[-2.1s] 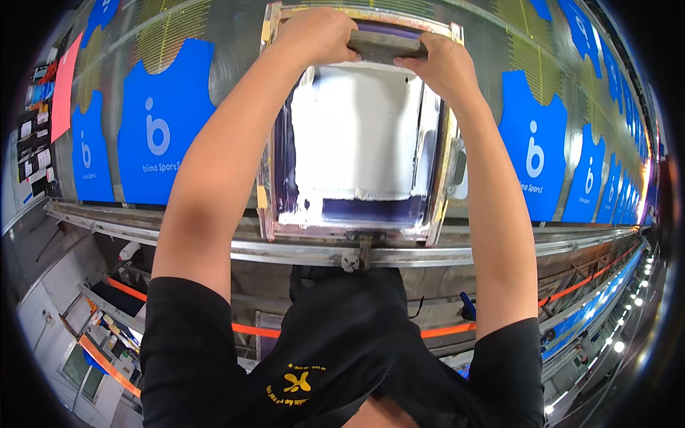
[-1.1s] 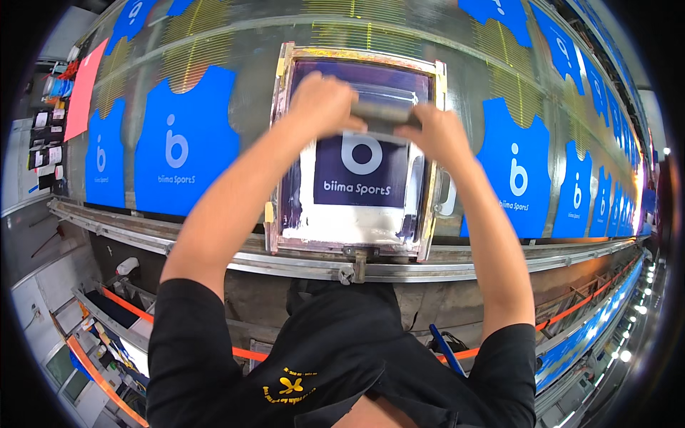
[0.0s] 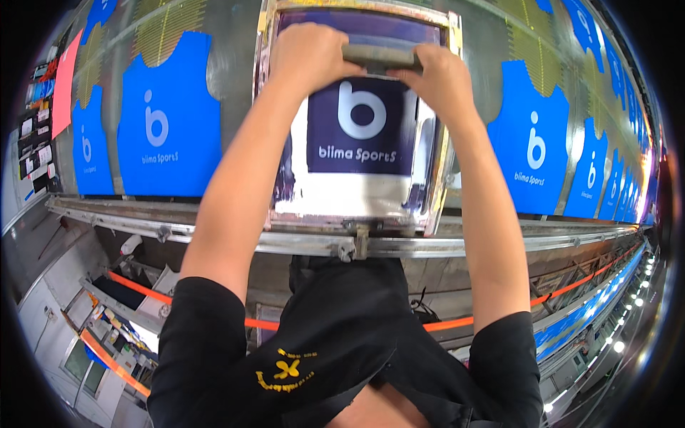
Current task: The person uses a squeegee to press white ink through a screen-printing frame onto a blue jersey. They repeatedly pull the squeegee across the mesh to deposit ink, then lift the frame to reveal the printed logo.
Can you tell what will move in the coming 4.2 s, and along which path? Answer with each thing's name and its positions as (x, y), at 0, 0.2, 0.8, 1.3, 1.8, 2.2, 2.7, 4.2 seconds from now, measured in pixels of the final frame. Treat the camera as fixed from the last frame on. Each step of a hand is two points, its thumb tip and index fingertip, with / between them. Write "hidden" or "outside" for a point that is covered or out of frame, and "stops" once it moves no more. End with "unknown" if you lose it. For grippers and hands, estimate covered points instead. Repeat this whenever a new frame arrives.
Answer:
squeegee: (372, 58) (364, 175) (363, 166) (385, 47) (374, 215) (345, 211) (346, 175) (344, 232)
screen-printing frame: (359, 116) (359, 116) (359, 116) (359, 116) (371, 126) (338, 118) (342, 105) (343, 108)
left hand: (357, 75)/(333, 56) (348, 180)/(332, 164) (351, 183)/(328, 156) (363, 58)/(355, 43) (341, 226)/(352, 208) (313, 223)/(328, 203) (306, 186)/(320, 164) (309, 248)/(320, 222)
right hand: (391, 75)/(415, 65) (388, 180)/(402, 166) (406, 154)/(415, 149) (465, 126)/(464, 125) (495, 120)/(494, 115) (455, 126)/(455, 120) (437, 119)/(444, 115) (375, 252)/(372, 234)

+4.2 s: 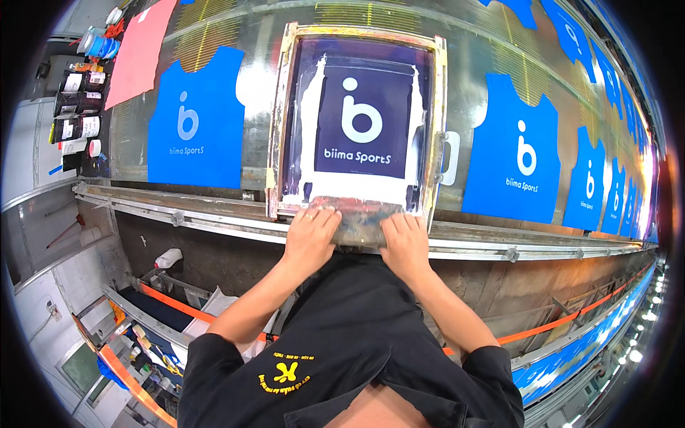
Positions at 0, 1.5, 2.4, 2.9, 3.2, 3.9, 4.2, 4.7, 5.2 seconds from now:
squeegee: (359, 224) (372, 44) (371, 180) (381, 68) (375, 65) (349, 217) (317, 203) (301, 133) (320, 42)
screen-printing frame: (359, 123) (359, 123) (359, 123) (359, 123) (359, 123) (350, 123) (322, 114) (316, 126) (313, 123)
left hand: (326, 238)/(339, 212) (363, 61)/(345, 48) (360, 196)/(342, 180) (362, 77)/(356, 64) (356, 77)/(352, 67) (306, 217)/(325, 199) (283, 213)/(299, 194) (272, 139)/(279, 127) (297, 57)/(284, 48)
right hand: (386, 246)/(383, 226) (386, 60)/(405, 50) (381, 189)/(404, 183) (448, 137)/(450, 139) (452, 129)/(452, 133) (454, 132)/(460, 127) (418, 132)/(424, 127) (392, 133)/(404, 129) (357, 56)/(382, 38)

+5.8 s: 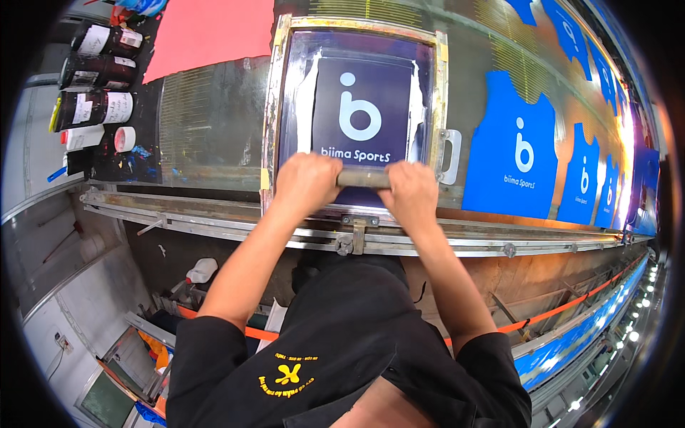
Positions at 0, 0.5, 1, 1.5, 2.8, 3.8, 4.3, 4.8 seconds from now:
squeegee: (359, 178) (363, 204) (368, 70) (374, 63) (377, 101) (360, 223) (338, 208) (298, 104)
left hand: (335, 180)/(332, 175) (338, 211)/(330, 197) (354, 81)/(338, 68) (360, 80)/(337, 66) (356, 117)/(345, 92) (335, 236)/(351, 222) (326, 235)/(311, 217) (307, 135)/(290, 131)
right hand: (385, 189)/(388, 175) (392, 212)/(398, 195) (385, 83)/(403, 74) (390, 78)/(410, 70) (452, 133)/(452, 133) (457, 140)/(461, 133) (459, 144)/(463, 136) (462, 144)/(466, 134)

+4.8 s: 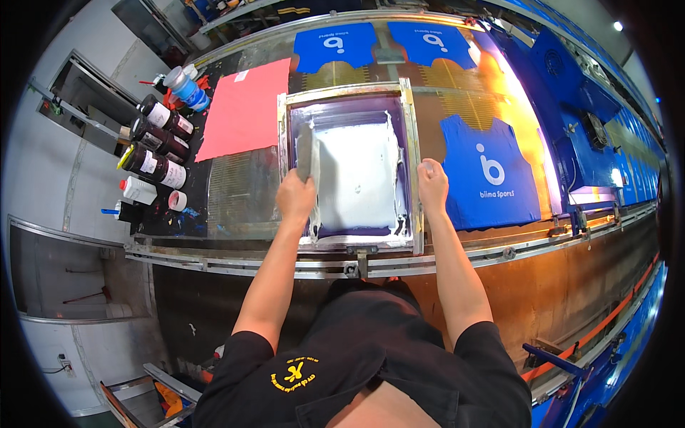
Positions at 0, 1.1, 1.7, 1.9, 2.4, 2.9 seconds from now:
squeegee: (304, 158) (352, 200) (258, 180) (196, 234) (183, 424) outside
screen-printing frame: (351, 169) (350, 166) (329, 135) (294, 147) (194, 288) (175, 366)
left hand: (311, 177)/(301, 177) (331, 212)/(345, 196) (230, 180)/(251, 169) (166, 241)/(195, 213) outside/(176, 412) outside
right hand: (420, 166)/(425, 161) (422, 166)/(425, 165) (464, 165)/(459, 157) (475, 179)/(464, 172) (358, 317)/(344, 285) (245, 342)/(238, 337)

